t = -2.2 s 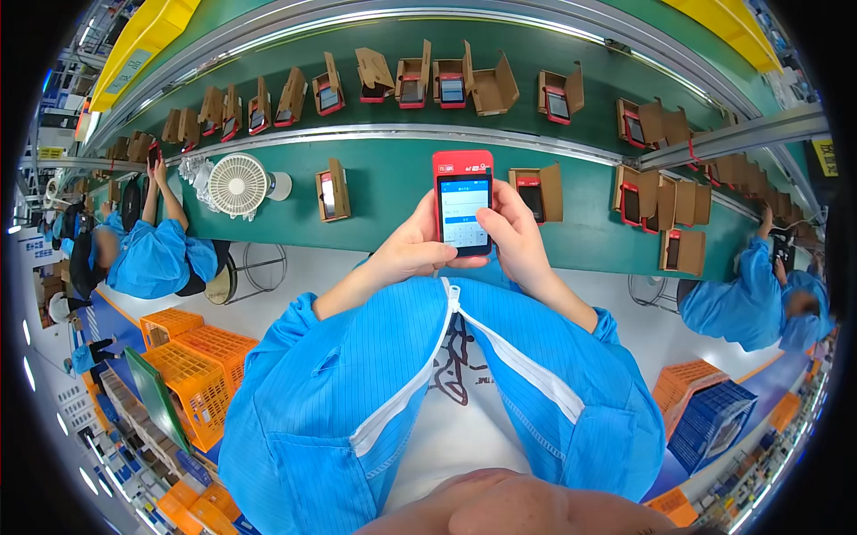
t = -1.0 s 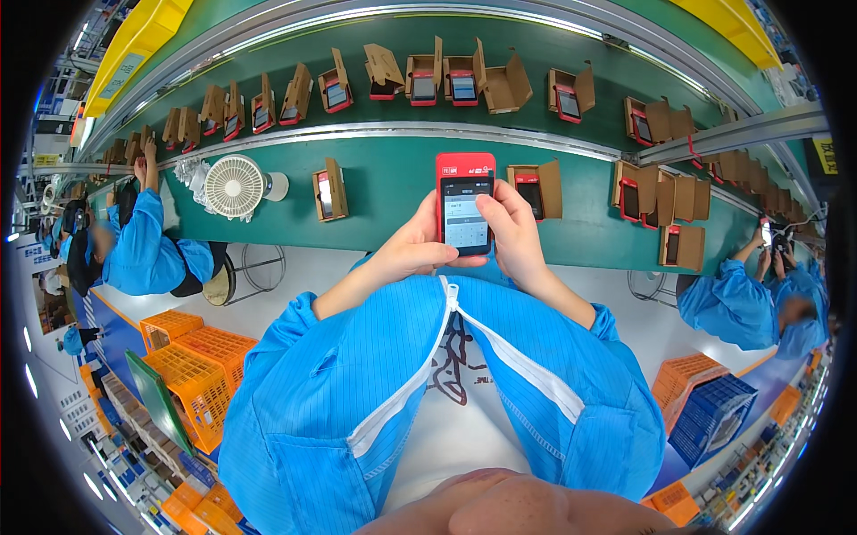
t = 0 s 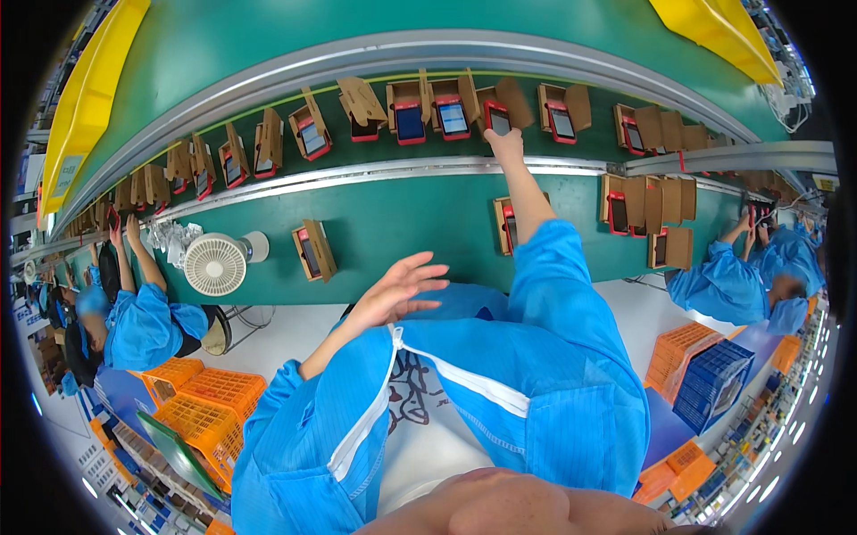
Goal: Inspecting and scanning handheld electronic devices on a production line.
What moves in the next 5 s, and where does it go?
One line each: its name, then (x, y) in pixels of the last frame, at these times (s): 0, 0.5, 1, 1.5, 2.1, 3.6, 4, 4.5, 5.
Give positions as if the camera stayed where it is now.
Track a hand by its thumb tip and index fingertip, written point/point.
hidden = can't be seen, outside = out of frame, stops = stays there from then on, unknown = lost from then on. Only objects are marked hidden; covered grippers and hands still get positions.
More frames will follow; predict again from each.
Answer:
red handheld terminal: (498, 120) (557, 129) stops
red handheld terminal: (453, 118) (448, 116) (427, 180) (470, 359) (477, 394) (451, 363) (444, 363) (436, 364) (429, 365)
left hand: (421, 283)/(435, 253) (400, 252)/(414, 233) (385, 240)/(407, 224) (428, 295)/(451, 261) (462, 362)/(458, 283) (446, 361)/(444, 278) (443, 362)/(438, 280) (440, 364)/(435, 287) (434, 371)/(428, 293)
right hand: (493, 130)/(516, 130) (460, 137)/(499, 137) (439, 216)/(462, 199) (486, 315)/(473, 260) (487, 320)/(473, 280) (473, 312)/(459, 277) (470, 309)/(454, 284) (462, 319)/(448, 290) (449, 329)/(440, 294)

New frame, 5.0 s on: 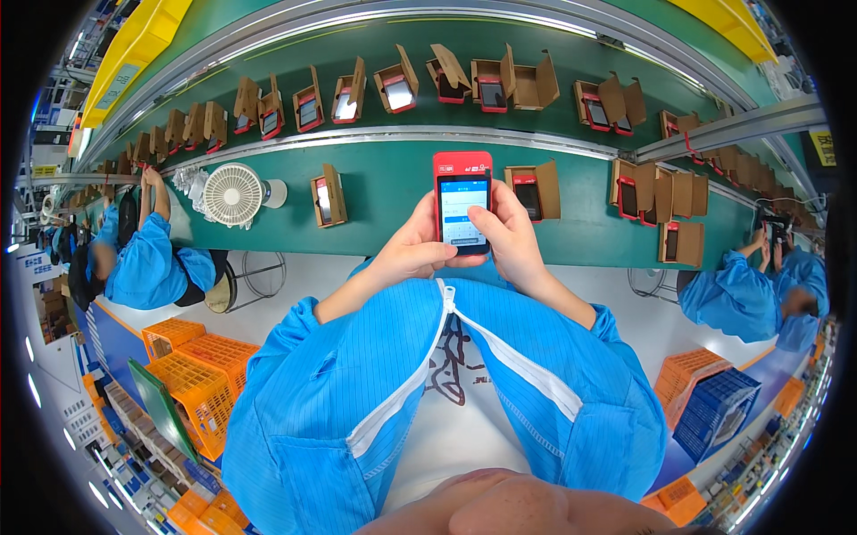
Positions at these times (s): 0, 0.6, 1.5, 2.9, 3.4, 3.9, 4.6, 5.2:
red handheld terminal: (463, 203) (453, 204) (446, 206) (554, 79) stops
red handheld terminal: (491, 94) (491, 94) (491, 94) (511, 108) (521, 108) (371, 206) (356, 205) (356, 205)
open cardboard box: (493, 79) (493, 79) (493, 79) (515, 101) (521, 91) (362, 194) (349, 192) (349, 192)
red handheld terminal: (451, 92) (451, 92) (451, 92) (451, 92) (451, 92) (451, 92) (485, 97) (403, 193)
half-open cardboard box: (449, 74) (449, 74) (449, 74) (449, 74) (449, 74) (449, 74) (482, 88) (391, 177)
left hand: (460, 248)/(462, 181) (452, 249)/(456, 183) (444, 254)/(449, 184) (412, 167)/(427, 159) (403, 162)/(412, 159) (343, 188)/(349, 195) (389, 117)/(391, 98) (375, 183)/(379, 164)
right hand: (479, 206)/(473, 182) (474, 206)/(466, 182) (471, 200)/(458, 188) (519, 94)/(518, 104) (543, 101)/(544, 111) (388, 194)/(391, 190) (500, 82)/(505, 91) (423, 192)/(425, 180)

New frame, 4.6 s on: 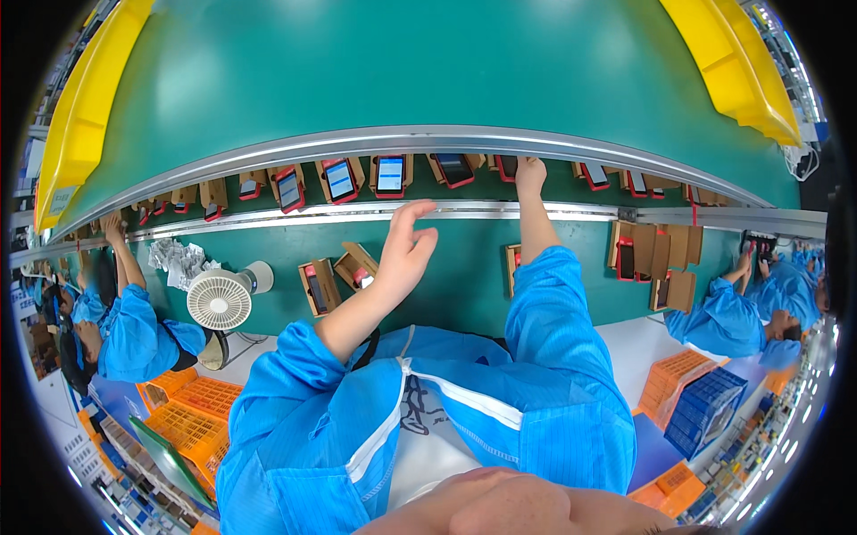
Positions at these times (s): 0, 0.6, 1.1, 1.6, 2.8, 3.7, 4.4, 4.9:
red handheld terminal: (509, 169) (434, 287) (420, 304) stops
half-open cardboard box: (509, 163) (422, 274) (409, 289) stops
red handheld terminal: (454, 169) (454, 169) (459, 165) (432, 373) (515, 502) (499, 493) (496, 487) (490, 484)
left hand: (435, 234)/(436, 209) (417, 296)/(419, 275) (389, 308)/(387, 286) (418, 311)/(458, 289) (494, 451)/(495, 385) (485, 453)/(491, 390) (482, 456)/(486, 393) (480, 461)/(484, 398)
right hand: (522, 149)/(526, 157) (450, 277)/(450, 263) (482, 164)/(479, 176) (484, 313)/(460, 323) (521, 425)/(510, 393) (511, 424)/(500, 401) (509, 430)/(499, 406) (505, 432)/(495, 407)

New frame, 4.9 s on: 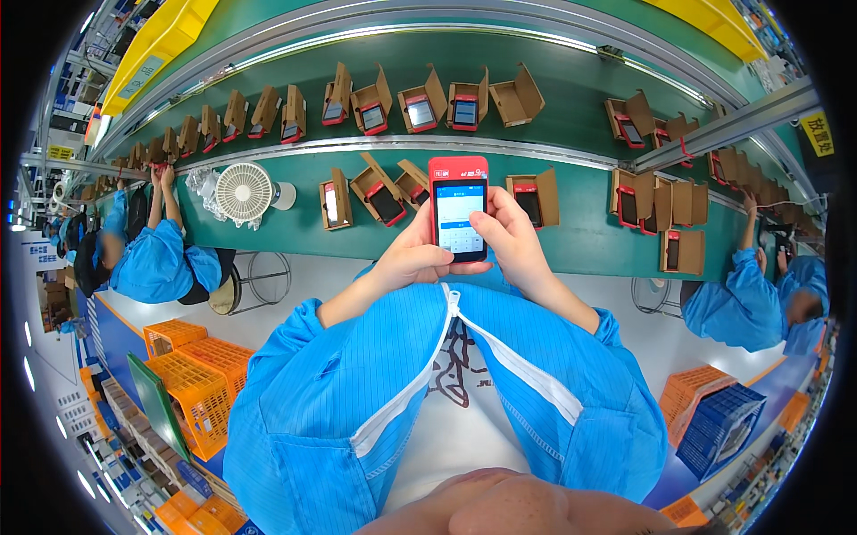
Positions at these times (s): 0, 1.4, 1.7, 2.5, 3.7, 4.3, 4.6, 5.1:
red handheld terminal: (459, 211) (490, 132) (516, 102) (531, 99) stops
red handheld terminal: (465, 112) (465, 112) (465, 112) (457, 95) (237, 231) (250, 228) (254, 227) (290, 234)
left hand: (455, 255)/(460, 185) (207, 262)/(220, 228) (135, 314)/(107, 322) (166, 237)/(206, 246) (268, 275)/(299, 201) stops
right hand: (479, 213)/(471, 197) (485, 164)/(524, 148) (513, 119)/(542, 122) (481, 112)/(463, 115) (303, 241)/(312, 186) unknown

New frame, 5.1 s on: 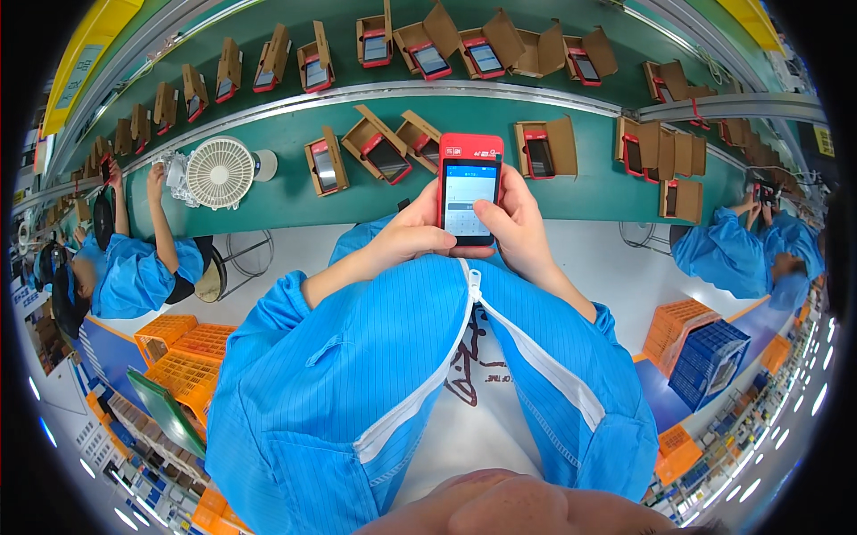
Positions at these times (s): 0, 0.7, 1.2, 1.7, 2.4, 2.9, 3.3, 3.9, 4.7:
red handheld terminal: (470, 195) (557, 162) (572, 56) (645, 87) stops
red handheld terminal: (483, 58) (483, 58) (483, 58) (483, 58) (495, 135) (534, 173) (542, 178) (545, 174) (558, 174)
right hand: (485, 196)/(482, 161) (522, 211)/(554, 145) (573, 62)/(567, 75) (550, 91)/(573, 86) (515, 167)/(540, 138) (567, 186)/(552, 147) (563, 184)/(550, 152) (564, 177)/(549, 148) (563, 166)/(551, 153)

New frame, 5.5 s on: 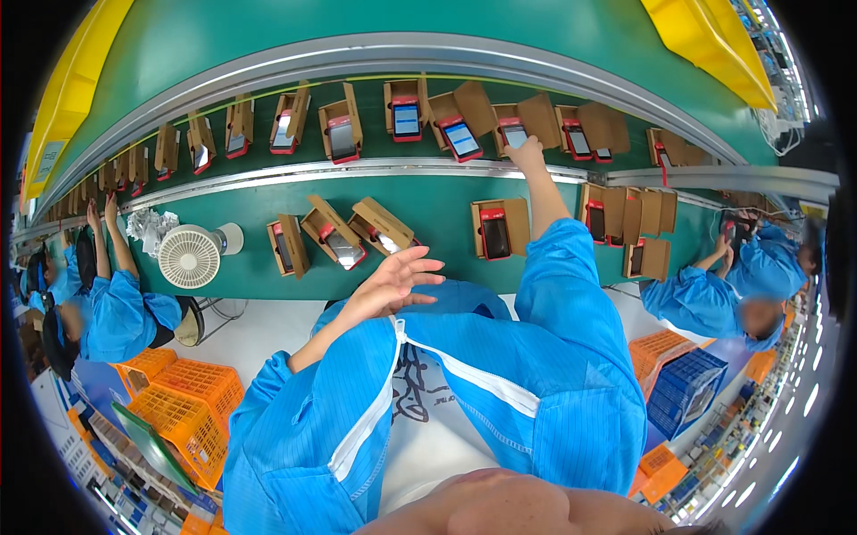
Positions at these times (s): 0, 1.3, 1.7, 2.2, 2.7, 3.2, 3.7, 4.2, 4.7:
red handheld terminal: (514, 136) (568, 273) stops
red handheld terminal: (459, 139) (454, 314) (457, 319) (458, 316) (459, 311) (464, 311) (463, 263) (505, 126) (515, 131)
left hand: (416, 287)/(429, 247) (459, 360)/(455, 284) (463, 365)/(460, 288) (460, 355)/(457, 282) (461, 351)/(455, 276) (465, 349)/(462, 274) (454, 322)/(462, 248) (418, 275)/(431, 240) (423, 259)/(436, 235)
right hand: (508, 146)/(532, 139) (485, 322)/(471, 277) (473, 318)/(468, 283) unknown

